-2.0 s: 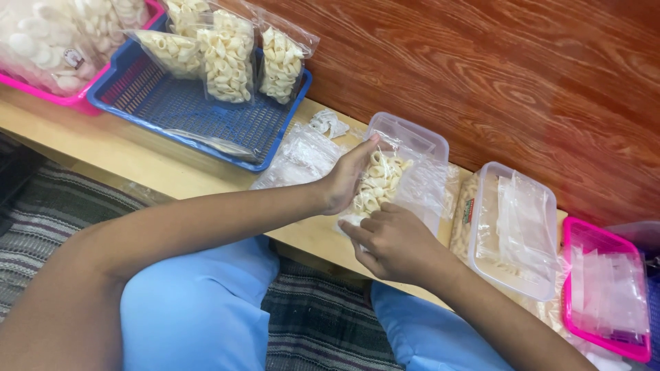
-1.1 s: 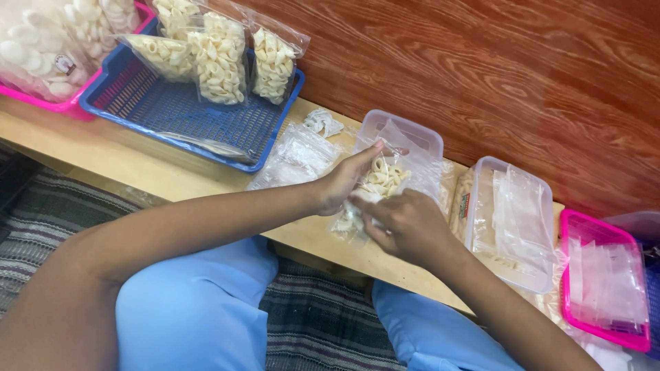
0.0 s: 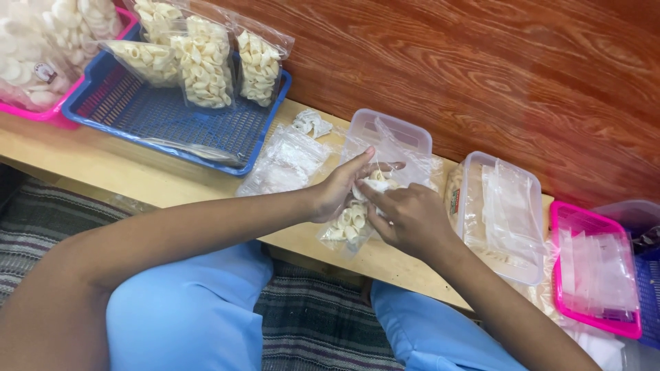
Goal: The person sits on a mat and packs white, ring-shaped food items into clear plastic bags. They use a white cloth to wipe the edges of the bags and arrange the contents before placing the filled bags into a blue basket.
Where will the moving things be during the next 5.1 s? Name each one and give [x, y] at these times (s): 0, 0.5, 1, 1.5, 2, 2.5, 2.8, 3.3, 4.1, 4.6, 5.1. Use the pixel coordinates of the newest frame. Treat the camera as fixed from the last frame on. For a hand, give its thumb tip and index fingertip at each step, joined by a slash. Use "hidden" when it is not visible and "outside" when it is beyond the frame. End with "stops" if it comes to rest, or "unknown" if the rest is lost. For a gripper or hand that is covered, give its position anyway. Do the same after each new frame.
clear zip bag of white rings: [361, 206] [363, 208] [364, 211] [368, 205] [371, 208] [367, 210] [363, 213] [362, 221] [366, 204] [367, 198] [370, 193]
crumpled white cloth: [372, 187] [389, 167] [391, 177] [370, 210] [403, 181] [410, 182] [412, 182] [412, 175] [420, 176] stops
left hand: [371, 143]/[393, 166] [384, 149]/[397, 168] [394, 146]/[412, 184] [385, 153]/[397, 179] [393, 159]/[399, 185] [394, 169]/[404, 187] [389, 189]/[404, 191] [396, 198]/[404, 205] [375, 172]/[385, 177] [372, 168]/[382, 172] [386, 163]/[392, 167]
right hand: [369, 206]/[360, 188] [390, 185]/[380, 163] [388, 194]/[383, 179] [377, 227]/[368, 223] [400, 202]/[393, 191] [411, 191]/[408, 180] [409, 189]/[410, 178] [401, 185]/[400, 179] [414, 183]/[415, 175] [413, 188]/[413, 178] [414, 189]/[413, 180]

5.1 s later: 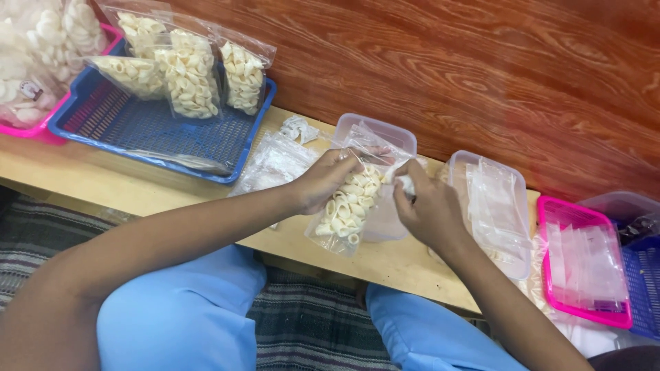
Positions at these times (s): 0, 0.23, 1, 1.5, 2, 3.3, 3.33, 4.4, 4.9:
clear zip bag of white rings: [354, 196] [352, 179] [348, 178] [351, 178] [350, 184] [352, 149] [350, 147] [340, 141] [345, 129]
crumpled white cloth: [402, 179] [384, 190] [368, 195] [346, 220] [368, 197] [425, 164] [425, 166] [369, 203] [381, 196]
left hand: [368, 166]/[374, 169] [352, 152]/[356, 155] [361, 160]/[361, 143] [363, 163]/[356, 151] [365, 172]/[362, 160] [373, 140]/[355, 129] [371, 139]/[353, 126] [353, 120]/[343, 117] [379, 170]/[361, 131]
right hand: [397, 190]/[396, 182] [377, 203]/[373, 197] [361, 212]/[357, 203] [346, 237]/[340, 232] [363, 215]/[355, 205] [417, 162]/[417, 155] [417, 163]/[415, 158] [366, 182]/[358, 188] [375, 180]/[374, 187]

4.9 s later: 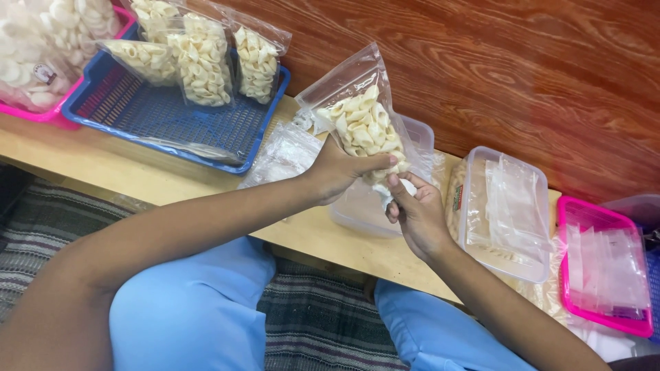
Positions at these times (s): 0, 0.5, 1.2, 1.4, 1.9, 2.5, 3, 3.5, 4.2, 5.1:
clear zip bag of white rings: [360, 121] [366, 122] [360, 119] [358, 116] [356, 118] [356, 118] [351, 113] [357, 112] [362, 112] [359, 101]
crumpled white cloth: [395, 192] [399, 191] [403, 188] [406, 187] [415, 185] [419, 181] [407, 167] [385, 190] [407, 173] [429, 158]
left hand: [394, 165]/[376, 123] [400, 182]/[383, 127] [392, 175]/[375, 127] [392, 166]/[377, 126] [389, 169]/[371, 125] [390, 164]/[374, 130] [385, 141]/[369, 116] [392, 143]/[379, 120] [394, 153]/[381, 124] [377, 157]/[368, 112]
right hand: [389, 175]/[388, 182] [387, 176]/[389, 181] [400, 171]/[397, 173] [403, 168]/[400, 171] [404, 171]/[403, 169] [409, 169]/[408, 167] [405, 172]/[409, 155] [368, 196]/[374, 182] [399, 173]/[406, 162] [423, 162]/[432, 158]

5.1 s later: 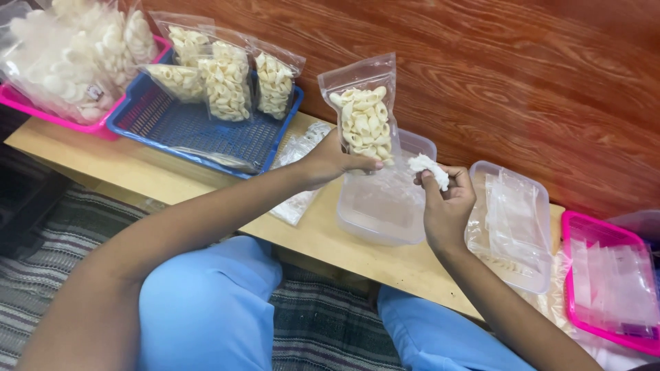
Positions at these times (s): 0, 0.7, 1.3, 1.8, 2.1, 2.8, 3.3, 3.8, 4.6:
clear zip bag of white rings: [364, 116] [270, 62] [244, 124] [236, 133] [222, 130] [233, 140] stops
crumpled white cloth: [429, 169] [369, 189] [346, 218] [316, 72] [304, 68] [316, 60] [392, 79] [508, 131] [510, 179]
clear zip bag of white rings: [276, 82] [276, 82] [276, 82] [276, 82] [276, 82] [264, 60] [315, 69] [417, 127] [410, 159]
left hand: [381, 167]/[374, 128] [278, 101]/[281, 68] [237, 143]/[213, 118] [223, 145]/[247, 120] [220, 143]/[241, 120] [233, 152]/[252, 137] [283, 118]/[268, 118] [453, 119]/[448, 89] [436, 169]/[423, 149]
right hand: [424, 173]/[432, 169] [364, 195]/[368, 184] [335, 222]/[340, 219] [316, 80]/[304, 51] [290, 73]/[293, 53] [298, 59]/[299, 58] [362, 71]/[363, 69] [468, 121]/[476, 126] [519, 192]/[532, 156]

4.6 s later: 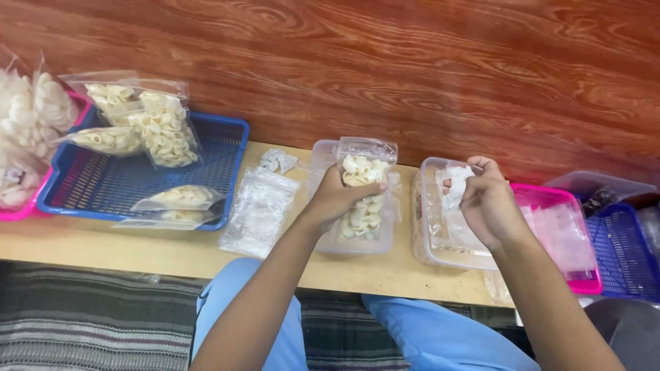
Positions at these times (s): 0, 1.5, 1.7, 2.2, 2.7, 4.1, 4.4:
crumpled white cloth: [455, 185] [435, 192] [406, 195] [422, 191] [414, 196] [449, 208] [440, 222]
clear zip bag of white rings: [363, 190] [398, 217] [395, 225] [400, 220] [400, 216] stops
left hand: [388, 196]/[374, 172] [417, 220]/[421, 187] [415, 228]/[417, 202] [424, 229]/[428, 201] [424, 231]/[426, 209] [381, 180]/[405, 211] [383, 182]/[398, 212]
right hand: [464, 198]/[470, 161] [439, 197]/[436, 187] [409, 207]/[406, 194] [428, 202]/[421, 190] [419, 208]/[411, 199] [452, 207]/[444, 208] [430, 196]/[425, 196]

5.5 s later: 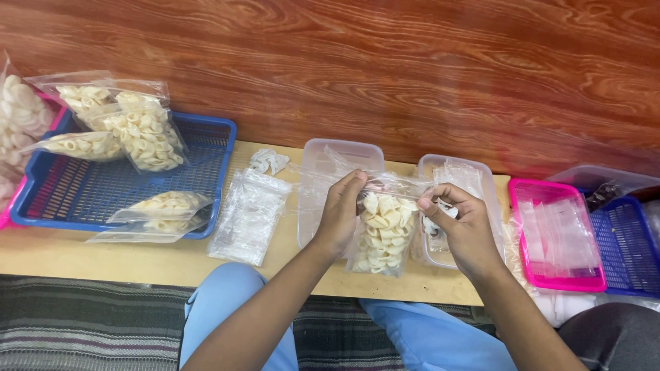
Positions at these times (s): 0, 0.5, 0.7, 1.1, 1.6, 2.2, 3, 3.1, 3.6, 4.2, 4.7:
crumpled white cloth: [437, 221] [437, 220] [443, 207] [447, 187] [409, 189] [409, 194] [390, 199] [380, 222] [379, 218] [365, 234] [360, 258]
clear zip bag of white rings: [385, 226] [389, 214] [384, 218] [382, 218] [385, 225] [386, 234] [385, 248] [383, 241] [380, 239] [384, 223] [379, 213]
left hand: [361, 178]/[371, 193] [397, 218]/[402, 198] [405, 216]/[403, 209] [393, 201]/[392, 193] [405, 200]/[413, 207] [376, 178]/[414, 203] [372, 178]/[404, 192] [354, 170]/[403, 168] [356, 176]/[393, 181] [379, 174]/[384, 162] [360, 172]/[371, 154]
right hand: [422, 198]/[425, 198] [425, 195]/[427, 195] [428, 193]/[438, 182] [442, 202]/[464, 180] [409, 213]/[401, 192] [413, 203]/[406, 193] [396, 208]/[384, 201] [385, 231]/[374, 226] [381, 230]/[375, 225] [373, 245]/[374, 247] [366, 265]/[368, 269]

